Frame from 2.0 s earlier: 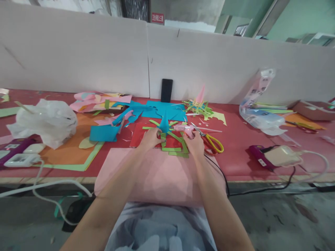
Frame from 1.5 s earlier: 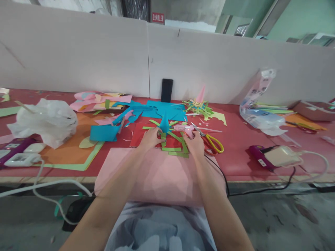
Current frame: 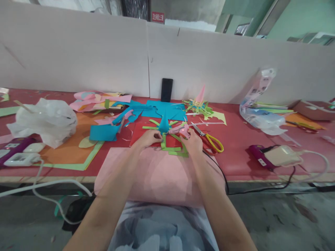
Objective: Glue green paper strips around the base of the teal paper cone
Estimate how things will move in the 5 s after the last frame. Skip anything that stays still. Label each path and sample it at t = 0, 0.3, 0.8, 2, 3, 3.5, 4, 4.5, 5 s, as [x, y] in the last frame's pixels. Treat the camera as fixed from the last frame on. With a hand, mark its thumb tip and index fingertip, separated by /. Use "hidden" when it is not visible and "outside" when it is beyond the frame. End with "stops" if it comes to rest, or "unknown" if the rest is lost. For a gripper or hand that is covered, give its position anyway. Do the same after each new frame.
pink hot glue gun: [182, 128] [182, 128] [182, 128] [181, 129] [192, 126] stops
left hand: [164, 140]/[162, 140] [164, 140]/[161, 140] [164, 140]/[161, 140] [163, 139]/[161, 139] [166, 137]/[164, 134] [166, 142]/[163, 137] [165, 140]/[164, 138] [165, 140]/[165, 134] [165, 140]/[165, 134]
right hand: [182, 136]/[187, 132] [182, 136]/[187, 132] [182, 136]/[187, 132] [182, 137]/[186, 133] [190, 131]/[196, 128] stops

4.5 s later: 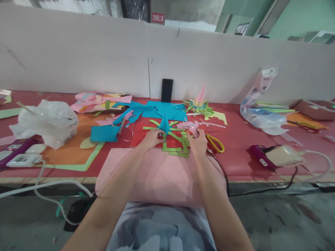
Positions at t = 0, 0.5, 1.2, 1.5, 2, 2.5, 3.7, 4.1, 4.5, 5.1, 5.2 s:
left hand: [165, 141]/[165, 135] [165, 141]/[165, 135] [165, 141]/[163, 135] [165, 141]/[164, 136] [166, 140]/[165, 135] [168, 117]/[165, 114] [166, 117]/[166, 114] [166, 115]/[166, 112] [154, 126]/[154, 126] [164, 138]/[161, 134] [164, 139]/[161, 134]

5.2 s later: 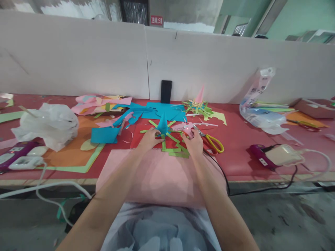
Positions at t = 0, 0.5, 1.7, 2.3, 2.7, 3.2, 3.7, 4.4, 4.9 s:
left hand: [164, 139]/[161, 135] [164, 139]/[162, 135] [166, 140]/[163, 136] [165, 140]/[161, 135] [165, 140]/[160, 135] [163, 140]/[161, 137] [162, 145]/[160, 143] stops

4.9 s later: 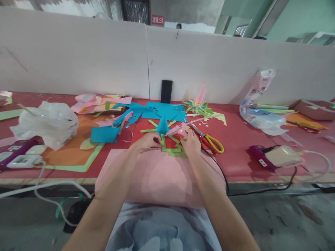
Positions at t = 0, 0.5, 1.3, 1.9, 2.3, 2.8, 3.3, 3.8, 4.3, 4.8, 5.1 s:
pink hot glue gun: [181, 129] [180, 130] [192, 127] [190, 128] [190, 128] [190, 128] [189, 128] [189, 128] [190, 127] [194, 125] [195, 126]
left hand: [162, 147]/[160, 144] [162, 146]/[159, 144] [162, 135]/[160, 132] [164, 142]/[163, 141] [165, 142]/[164, 137] [165, 142]/[162, 138] [165, 142]/[161, 136] [165, 142]/[163, 140] [164, 136]/[162, 132] [165, 116]/[162, 116] [160, 110]/[158, 111]
right hand: [183, 137]/[184, 133] [183, 138]/[184, 132] [190, 134]/[196, 129] [188, 134]/[195, 129] [188, 134]/[194, 129] [188, 134]/[194, 130] [188, 135]/[194, 129] [188, 135]/[194, 130] [188, 134]/[194, 130] [190, 133]/[198, 128] [191, 132]/[198, 129]

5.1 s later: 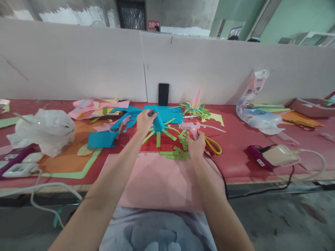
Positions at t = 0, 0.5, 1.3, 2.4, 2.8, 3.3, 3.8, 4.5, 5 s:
pink hot glue gun: [192, 128] [191, 128] [188, 128] [180, 132] [180, 131] [177, 131] stops
left hand: [157, 113]/[155, 114] [161, 118]/[160, 115] [148, 129]/[150, 128] [159, 142]/[159, 139] [160, 143]/[159, 142] stops
right hand: [188, 134]/[196, 130] [187, 135]/[195, 131] [185, 135]/[192, 130] [178, 139]/[184, 135] [179, 139]/[185, 133] [177, 139]/[180, 134] [177, 139]/[180, 134] stops

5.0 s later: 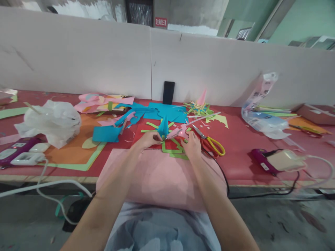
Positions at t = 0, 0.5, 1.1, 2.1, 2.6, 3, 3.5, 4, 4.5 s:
pink hot glue gun: [181, 132] [180, 133] [189, 129] [188, 129] [188, 130] [189, 130] [189, 129] [189, 129] [194, 127]
left hand: [163, 143]/[160, 141] [163, 143]/[160, 141] [162, 136]/[160, 133] [165, 143]/[163, 138] [165, 141]/[164, 136] [171, 146]/[165, 136] [173, 147]/[166, 136] [173, 148]/[164, 137] [169, 143]/[165, 137]
right hand: [183, 140]/[185, 134] [182, 141]/[184, 135] [187, 136]/[194, 131] [186, 137]/[193, 131] [186, 137]/[192, 131] [186, 136]/[193, 131] [186, 136]/[193, 131] [186, 136]/[193, 131] [190, 133]/[198, 129]

